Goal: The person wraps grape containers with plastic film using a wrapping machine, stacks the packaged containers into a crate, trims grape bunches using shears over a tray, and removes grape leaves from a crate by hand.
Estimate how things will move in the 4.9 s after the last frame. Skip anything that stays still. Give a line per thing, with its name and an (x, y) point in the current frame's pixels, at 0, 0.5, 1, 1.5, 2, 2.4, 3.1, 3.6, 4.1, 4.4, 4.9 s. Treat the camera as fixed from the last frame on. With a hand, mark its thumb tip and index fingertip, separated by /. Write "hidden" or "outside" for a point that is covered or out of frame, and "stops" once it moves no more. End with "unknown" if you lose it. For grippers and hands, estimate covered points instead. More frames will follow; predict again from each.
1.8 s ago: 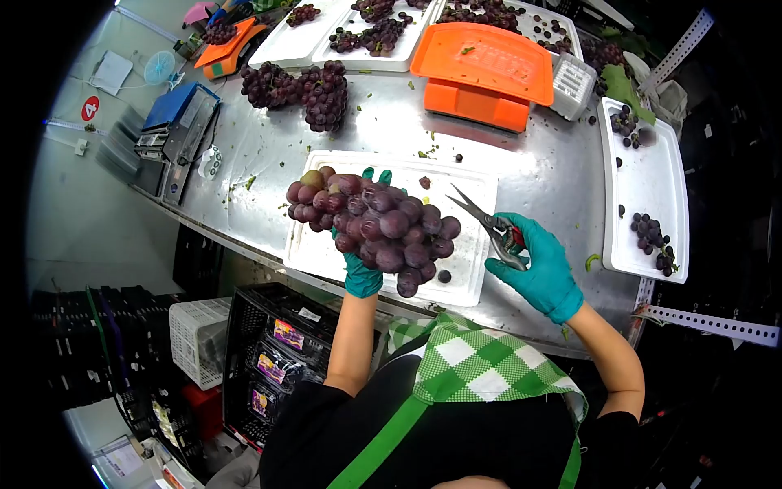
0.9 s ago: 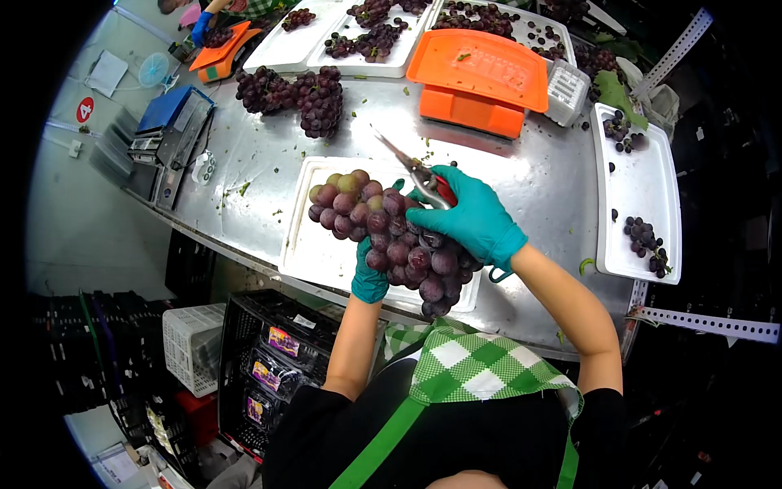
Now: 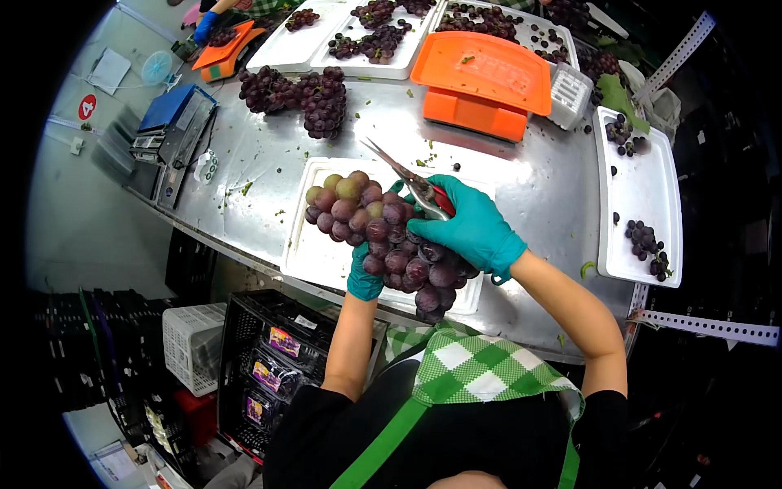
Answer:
long purple grape bunch with greenish tip: (391, 240) (364, 241) (370, 225) (404, 224) (444, 213) (446, 211) (403, 221) (413, 218) (413, 218) (412, 214) (425, 194)
red-handled pruning shears: (418, 186) (462, 221) (463, 230) (496, 221) stops
left hand: (377, 221)/(395, 198) (363, 226)/(382, 209) (350, 217)/(369, 198) (364, 214)/(382, 189) (420, 210)/(432, 195) (381, 185)/(439, 181) (391, 212)/(415, 197) (417, 218)/(430, 204) (400, 208)/(415, 194) (387, 202)/(401, 183) (350, 191)/(373, 159)
right hand: (414, 226)/(424, 186) (462, 247)/(471, 209) (464, 251)/(473, 209) (442, 184)/(432, 163) (484, 192)/(448, 197) (489, 207)/(459, 190) (469, 215)/(446, 209) (492, 222)/(467, 217) (492, 215)/(470, 198) (480, 216)/(465, 201) (508, 214)/(467, 198)

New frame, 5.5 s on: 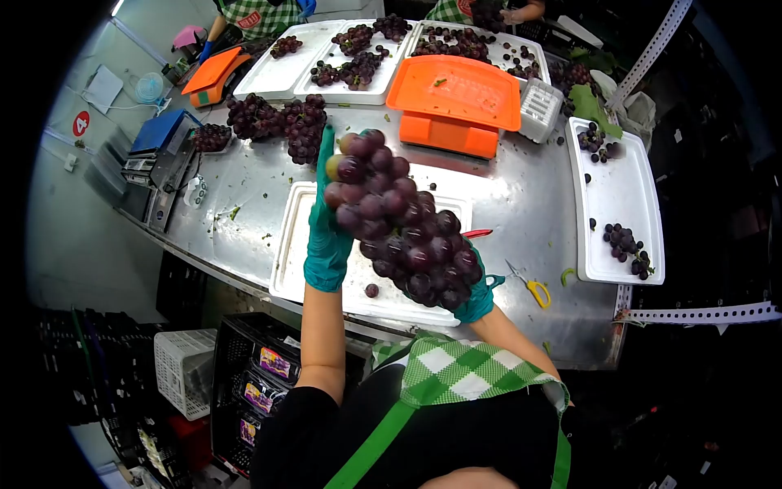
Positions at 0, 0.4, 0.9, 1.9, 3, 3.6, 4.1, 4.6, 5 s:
long purple grape bunch with greenish tip: (401, 220) (372, 230) (377, 233) (337, 251) (351, 251) (338, 259) (343, 256) stops
red-handled pruning shears: (472, 235) (472, 235) (472, 235) (472, 235) (472, 235) (472, 235) (415, 257) (406, 258) (407, 258)
left hand: (307, 203)/(339, 148) (316, 218)/(327, 184) (328, 223)/(350, 205) (291, 258)/(324, 224) (313, 246)/(341, 224) (290, 258)/(314, 232) (297, 259)/(321, 230) (301, 263)/(325, 235) (303, 262)/(327, 235)
right hand: (455, 241)/(423, 230) (445, 229)/(406, 242) (403, 237)/(414, 192) (385, 222)/(366, 231) (373, 240)/(381, 225) (441, 277)/(452, 219) (434, 265)/(431, 248) (428, 268)/(427, 252) (428, 266)/(427, 255)

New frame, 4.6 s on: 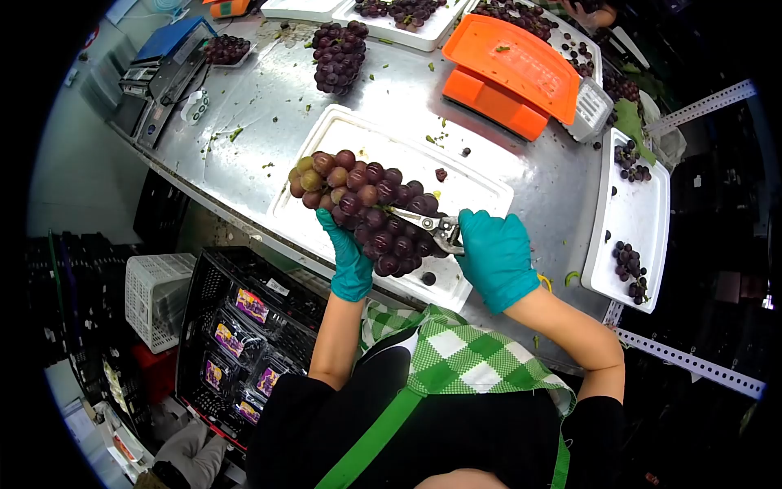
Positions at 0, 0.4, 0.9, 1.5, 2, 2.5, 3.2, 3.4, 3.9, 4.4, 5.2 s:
long purple grape bunch with greenish tip: (369, 210) (373, 211) (371, 212) (371, 214) (360, 216) (357, 217) (357, 221) (354, 223) (358, 216) (367, 213) (382, 217)
red-handled pruning shears: (440, 227) (443, 228) (445, 233) (440, 231) (446, 238) (428, 240) (468, 199) (468, 211) stops
left hand: (315, 209)/(348, 179) (319, 208)/(351, 180) (319, 207)/(347, 178) (322, 211)/(352, 183) (303, 215)/(337, 184) (326, 213)/(316, 188) (305, 221)/(319, 187) (306, 222)/(330, 189) (336, 219)/(369, 200) (352, 206)/(382, 190) (334, 197)/(375, 174)
right hand: (463, 245)/(469, 228) (464, 242)/(467, 231) (463, 251)/(468, 238) (459, 255)/(462, 239) (455, 265)/(469, 247) (445, 265)/(452, 249) (471, 221)/(487, 209) (463, 232)/(481, 215) (441, 221)/(466, 186) (419, 243)/(428, 193) (425, 216)/(418, 191)

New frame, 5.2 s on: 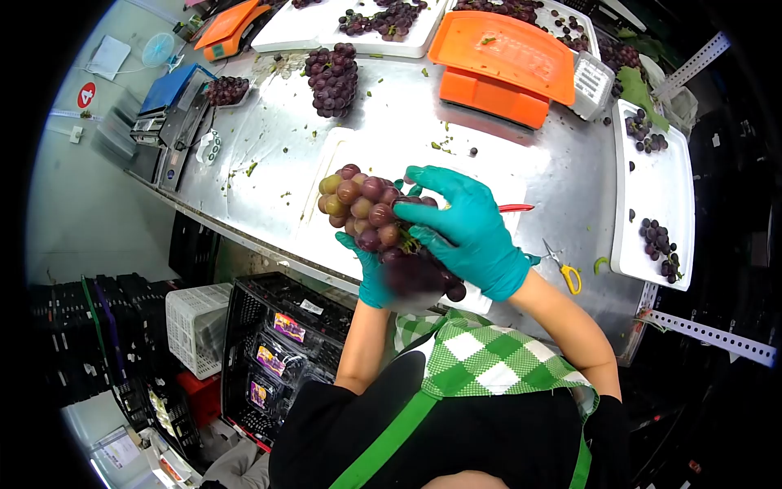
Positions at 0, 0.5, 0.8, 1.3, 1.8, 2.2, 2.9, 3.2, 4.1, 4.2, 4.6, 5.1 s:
long purple grape bunch with greenish tip: (389, 232) (391, 231) (380, 234) (372, 235) (372, 238) (372, 238) (374, 238) (367, 238) (447, 203) (458, 198) (466, 208) (439, 211)
red-handled pruning shears: (506, 209) (506, 209) (480, 220) (433, 235) (429, 233) (439, 239) (439, 239) (483, 198) (496, 218) stops
left hand: (339, 220)/(376, 191) (371, 222)/(401, 209) (362, 230)/(392, 217) (330, 227)/(341, 203) (326, 231)/(334, 206) (351, 222)/(377, 198) (346, 227)/(369, 199) (329, 231)/(350, 200) (394, 183)/(423, 178) (387, 170)/(411, 168) (440, 118)/(452, 119) (392, 208)/(423, 192)
right hand: (419, 228)/(407, 205) (475, 230)/(500, 176) (491, 252)/(502, 214) (472, 266)/(467, 226) (467, 260)/(460, 227) (474, 264)/(467, 227) (482, 258)/(471, 231) (494, 227)/(505, 191) (466, 197)/(438, 199) (483, 198)/(445, 192) (480, 215)/(452, 198) (460, 220)/(434, 211)

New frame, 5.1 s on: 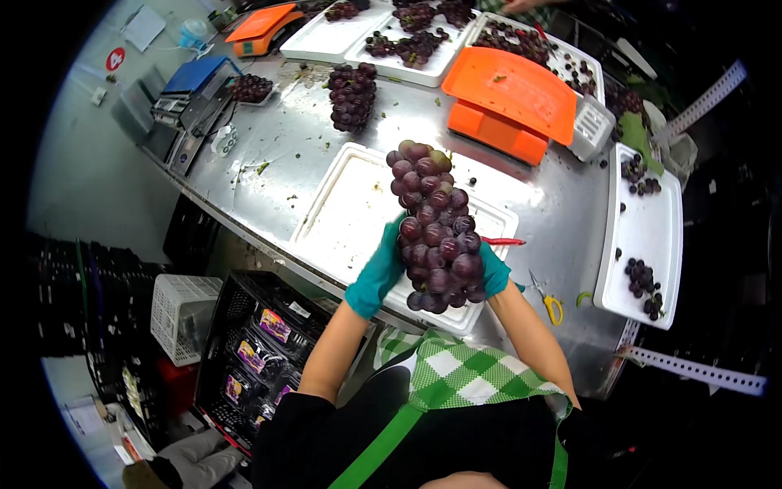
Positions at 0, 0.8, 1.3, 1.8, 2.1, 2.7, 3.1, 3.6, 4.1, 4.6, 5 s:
long purple grape bunch with greenish tip: (434, 227) (278, 127) (297, 91) (308, 90) stops
green grape leaves: hidden hidden hidden hidden hidden outside outside outside (543, 483) (556, 474) (556, 474)
left hand: (392, 218)/(421, 209) (266, 119)/(291, 106) (278, 83)/(298, 78) (289, 85)/(299, 92) (279, 110)/(285, 107) (507, 239)/(514, 222) (599, 463)/(619, 467) (571, 475)/(582, 480) stops
right hand: (452, 237)/(429, 227) (461, 198)/(469, 182) (487, 205)/(498, 191) (482, 219)/(492, 201) (485, 241)/(497, 228) (633, 445)/(633, 446) (558, 442)/(571, 433) outside (552, 481)/(540, 483) outside outside

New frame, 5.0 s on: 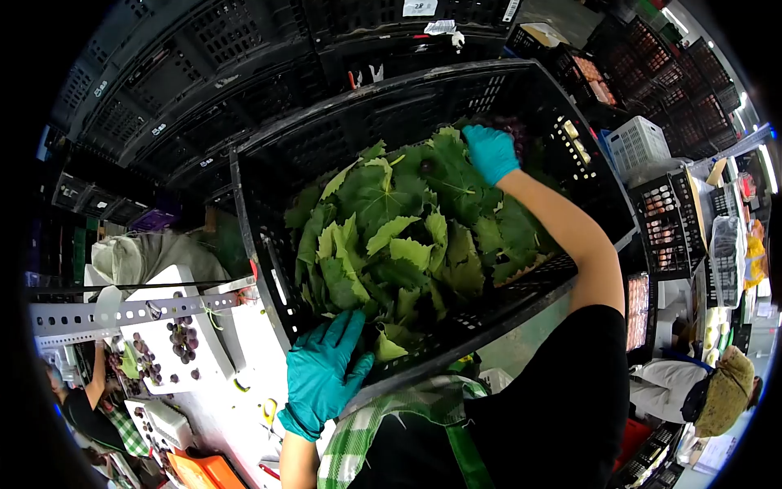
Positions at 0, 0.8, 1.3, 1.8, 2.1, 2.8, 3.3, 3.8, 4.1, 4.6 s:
red-handled pruning shears: (270, 472) (270, 472) (270, 472) (270, 472) (279, 474) (299, 480) outside outside outside outside
broad dark purple grape bunch: (510, 133) (501, 135) (463, 185) outside hidden outside outside outside outside outside
right hand: (475, 142)/(475, 140) (476, 148)/(472, 147) (478, 129)/(473, 116) outside outside (303, 487)/outside outside outside outside outside

